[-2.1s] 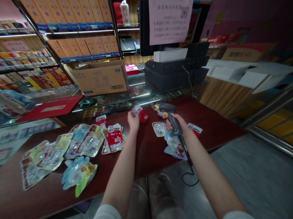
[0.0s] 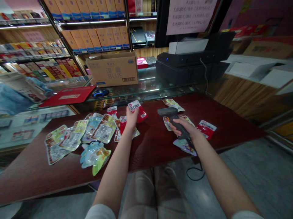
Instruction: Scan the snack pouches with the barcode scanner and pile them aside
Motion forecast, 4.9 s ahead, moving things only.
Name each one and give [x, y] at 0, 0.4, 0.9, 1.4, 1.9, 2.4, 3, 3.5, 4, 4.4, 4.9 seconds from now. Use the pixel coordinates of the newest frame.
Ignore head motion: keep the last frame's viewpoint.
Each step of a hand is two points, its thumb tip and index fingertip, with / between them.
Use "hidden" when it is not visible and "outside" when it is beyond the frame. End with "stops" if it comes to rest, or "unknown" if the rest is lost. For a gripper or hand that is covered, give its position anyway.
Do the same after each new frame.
barcode scanner: [175, 120] [176, 120] [178, 119] [180, 117] [182, 116] [192, 112] [204, 115] [203, 118] [203, 118] [206, 117] [189, 123]
red snack pouch: [138, 111] [136, 111] [117, 116] [114, 122] [115, 122] [115, 126] stops
yellow snack pouch: [174, 105] [174, 105] [174, 105] [174, 105] [174, 105] [174, 105] [177, 103] [177, 106] [173, 104] [165, 101] [150, 106]
left hand: [138, 108]/[134, 107] [136, 109]/[134, 107] [119, 116]/[116, 115] [114, 121]/[110, 118] [118, 118]/[119, 116] [161, 113]/[161, 112] [172, 107]/[167, 110] [169, 111]/[166, 110] [167, 108]/[166, 108] [159, 103]/[160, 103] [149, 108]/[147, 105]
right hand: [172, 120]/[175, 124] [174, 119]/[175, 123] [176, 117]/[171, 118] [178, 116]/[170, 116] [180, 115]/[174, 116] [193, 108]/[187, 113] [205, 112]/[195, 113] [203, 115]/[194, 116] [203, 115]/[195, 117] [207, 115]/[197, 115] [190, 120]/[182, 122]

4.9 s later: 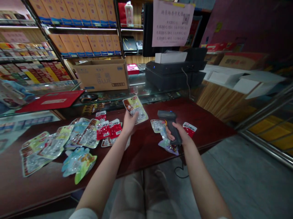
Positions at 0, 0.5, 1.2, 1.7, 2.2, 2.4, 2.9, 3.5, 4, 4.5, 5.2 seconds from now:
barcode scanner: [172, 125] [171, 126] [172, 126] [172, 126] [174, 125] [173, 125] [173, 126] [178, 124] [194, 136] [188, 143] [164, 128]
yellow snack pouch: [136, 109] [134, 112] [136, 112] [134, 112] [112, 124] [111, 125] [110, 128] [108, 127] stops
yellow snack pouch: [158, 126] [158, 126] [158, 126] [158, 126] [158, 126] [158, 126] [158, 126] [158, 126] [164, 125] [159, 117] [139, 105]
left hand: [137, 112]/[135, 109] [136, 114]/[134, 111] [137, 115]/[135, 111] [135, 115]/[133, 112] [113, 125]/[109, 124] [112, 127]/[108, 126] [108, 128]/[98, 122] [146, 123]/[148, 120] [157, 124]/[155, 118] [154, 121]/[151, 119] [139, 111]/[136, 107]
right hand: [172, 122]/[166, 125] [170, 124]/[169, 130] [170, 125]/[170, 132] [171, 125]/[168, 129] [173, 124]/[171, 128] [172, 124]/[172, 129] [172, 124]/[171, 128] [177, 122]/[171, 124] [192, 133]/[187, 134] [186, 142]/[181, 141] [163, 125]/[158, 124]

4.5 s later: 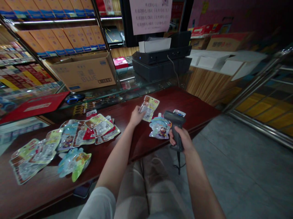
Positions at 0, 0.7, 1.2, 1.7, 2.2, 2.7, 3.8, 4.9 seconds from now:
barcode scanner: [176, 128] [153, 117] [143, 121] [145, 122] [145, 121] [146, 121] [148, 118] [165, 116]
yellow snack pouch: [149, 108] [126, 99] [112, 106] [112, 107] [105, 111] [98, 115] [99, 114] [106, 111]
blue spouted pouch: [160, 127] [160, 127] [160, 127] [160, 127] [160, 127] [160, 127] [160, 127] [142, 118]
left hand: [145, 113]/[142, 112] [128, 104]/[124, 101] [116, 111]/[111, 108] [117, 111]/[112, 109] [108, 114]/[103, 109] [102, 118]/[97, 116] [106, 114]/[107, 110] [144, 119]/[139, 111]
right hand: [174, 127]/[171, 128] [151, 115]/[147, 115] [139, 120]/[139, 120] [140, 121]/[140, 123] [141, 121]/[139, 120] [142, 120]/[139, 119] [145, 117]/[141, 116] [162, 114]/[159, 114]

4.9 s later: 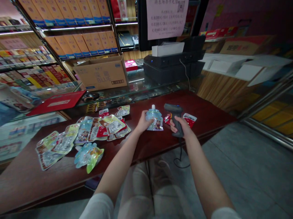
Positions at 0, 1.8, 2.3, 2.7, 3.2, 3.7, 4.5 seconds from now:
blue spouted pouch: [154, 119] hidden [141, 109] [135, 112] [128, 115] [132, 116] [133, 117]
right hand: [174, 116]/[170, 117] [173, 121]/[172, 125] [172, 122]/[172, 125] [173, 122]/[172, 125] [173, 122]/[171, 123] [173, 122]/[172, 124] [178, 118]/[172, 118]

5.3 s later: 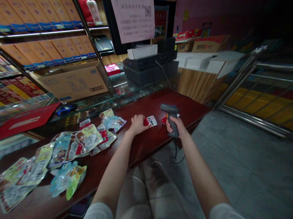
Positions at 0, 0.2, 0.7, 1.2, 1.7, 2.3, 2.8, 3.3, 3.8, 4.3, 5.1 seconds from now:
barcode scanner: [172, 119] [173, 119] [172, 119] [160, 118] [144, 123] [142, 128] [143, 128] [145, 126] [149, 122] [169, 120] [187, 127]
red snack pouch: [150, 122] [147, 119] [140, 114] [125, 113] [108, 118] [109, 120] [106, 119] [101, 127] [101, 131] [109, 130] [109, 130]
red snack pouch: [164, 120] [164, 120] [164, 120] [164, 120] [164, 120] [164, 120] [164, 120] [164, 120] [164, 120] [164, 120] [171, 119]
left hand: [150, 126]/[145, 120] [148, 124]/[143, 117] [141, 113]/[138, 111] [124, 111]/[122, 108] [107, 116]/[106, 114] [111, 118]/[109, 115] [109, 119]/[109, 116] [109, 126]/[105, 118] [115, 124]/[115, 118] [132, 123]/[135, 122] [167, 122]/[163, 116]
right hand: [170, 117]/[165, 117] [170, 117]/[166, 117] [170, 117]/[166, 117] [158, 117]/[153, 117] [141, 122]/[137, 123] [139, 127]/[138, 129] [140, 127]/[138, 128] [141, 125]/[139, 125] [146, 121]/[142, 121] [167, 119]/[163, 118] [184, 125]/[181, 124]

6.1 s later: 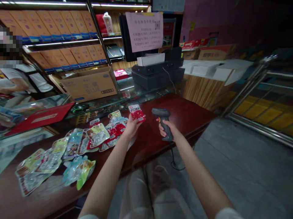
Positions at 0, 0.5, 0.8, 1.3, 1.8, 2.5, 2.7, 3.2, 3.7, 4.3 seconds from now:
barcode scanner: [164, 122] [148, 124] [150, 125] [151, 124] [151, 124] [151, 124] [149, 124] [137, 121] [126, 120] [118, 129]
red snack pouch: [137, 113] [113, 115] [113, 116] [114, 125] [111, 130] [89, 134] stops
bunch of yellow snack pouches: [41, 164] [41, 164] [41, 164] [41, 164] [41, 164] [41, 164] [41, 164] [40, 164] [44, 163] [58, 154]
left hand: [139, 119]/[137, 110] [115, 114]/[117, 113] [114, 115]/[118, 113] [116, 122]/[112, 116] [117, 124]/[118, 119] [111, 126]/[113, 122] [78, 141]/[82, 136] [55, 153]/[43, 155] [52, 150]/[49, 152] [64, 145]/[60, 147]
right hand: [162, 121]/[157, 121] [145, 122]/[143, 125] [147, 124]/[144, 126] [149, 123]/[146, 124] [149, 123]/[146, 124] [150, 120]/[145, 124] [149, 119]/[144, 124] [135, 115]/[132, 121] [123, 118]/[123, 120] [113, 128]/[115, 130]

